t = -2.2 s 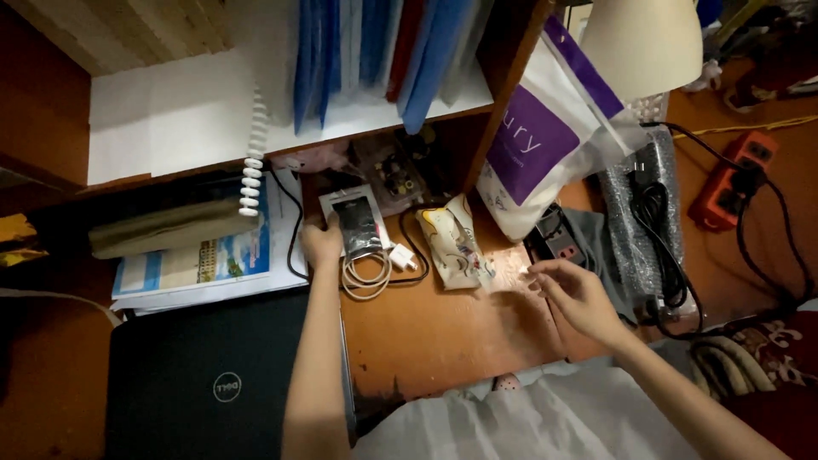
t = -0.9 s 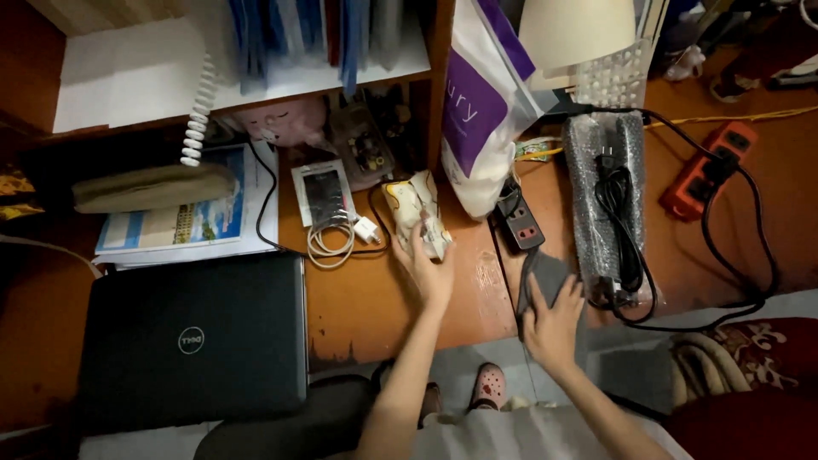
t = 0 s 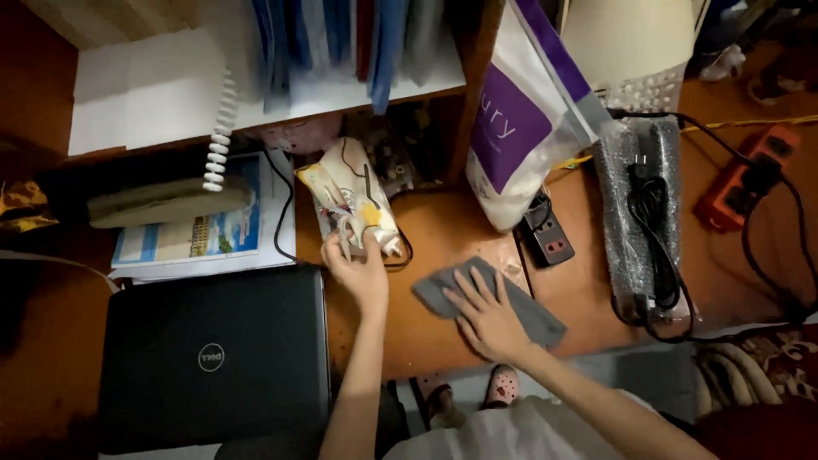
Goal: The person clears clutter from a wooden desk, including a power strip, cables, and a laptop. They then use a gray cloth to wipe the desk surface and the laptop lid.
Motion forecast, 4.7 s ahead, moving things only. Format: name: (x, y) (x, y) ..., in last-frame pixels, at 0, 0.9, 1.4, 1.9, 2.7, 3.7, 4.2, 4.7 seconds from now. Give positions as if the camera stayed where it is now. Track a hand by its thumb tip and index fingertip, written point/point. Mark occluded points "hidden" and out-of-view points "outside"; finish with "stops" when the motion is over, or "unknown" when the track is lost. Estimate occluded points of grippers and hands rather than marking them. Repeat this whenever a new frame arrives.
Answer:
gray cloth: (488, 303) (501, 306) (511, 294) (594, 277) (584, 203) (467, 356) (405, 328) (526, 310)
white and yellow tissue pack: (350, 198) (439, 231) (430, 212) (442, 223) stops
left hand: (372, 237)/(351, 238) (437, 258)/(417, 251) (445, 240)/(420, 230) (465, 285)/(439, 260) (475, 315)/(453, 283) (388, 362)/(368, 335) (358, 390)/(344, 361) (451, 325)/(447, 299)
right hand: (459, 316)/(443, 290) (466, 320)/(447, 294) (484, 309)/(469, 283) (590, 294)/(598, 266) (591, 225)/(587, 200) (448, 387)/(421, 366) (377, 356)/(361, 329) (501, 332)/(487, 308)

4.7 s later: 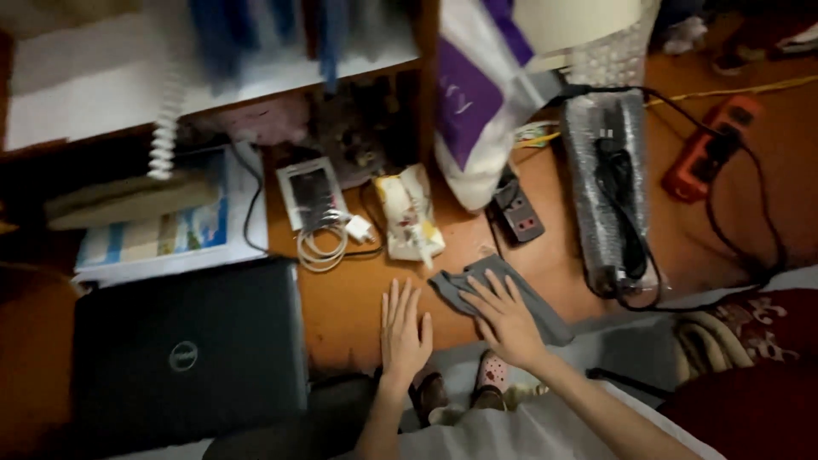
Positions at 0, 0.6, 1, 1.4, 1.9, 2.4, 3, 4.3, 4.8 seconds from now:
gray cloth: (498, 294) (556, 238) (538, 181) (539, 172) (539, 187) stops
left hand: (425, 314)/(420, 288) (474, 279)/(475, 251) (474, 279)/(475, 251) (472, 280)/(473, 252) (468, 283)/(472, 254) (458, 270)/(463, 261) (389, 239)/(384, 236) (373, 206)/(385, 210) (303, 214)/(318, 211)
right hand: (475, 317)/(460, 294) (563, 248)/(569, 218) (548, 182)/(547, 177) (541, 186)/(535, 159) (555, 207)/(546, 198) (574, 225)/(576, 214) (616, 204)/(613, 202) (728, 212)/(697, 224) unknown

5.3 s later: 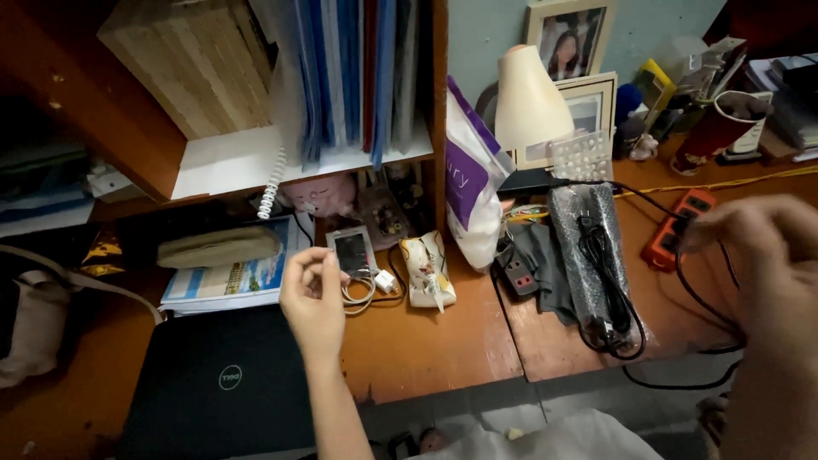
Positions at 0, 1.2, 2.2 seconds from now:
left hand: (330, 258)/(331, 257) (350, 259)/(354, 258) (348, 260)/(354, 258)
right hand: (734, 206)/(703, 225) (632, 229)/(615, 247) (700, 215)/(678, 220)

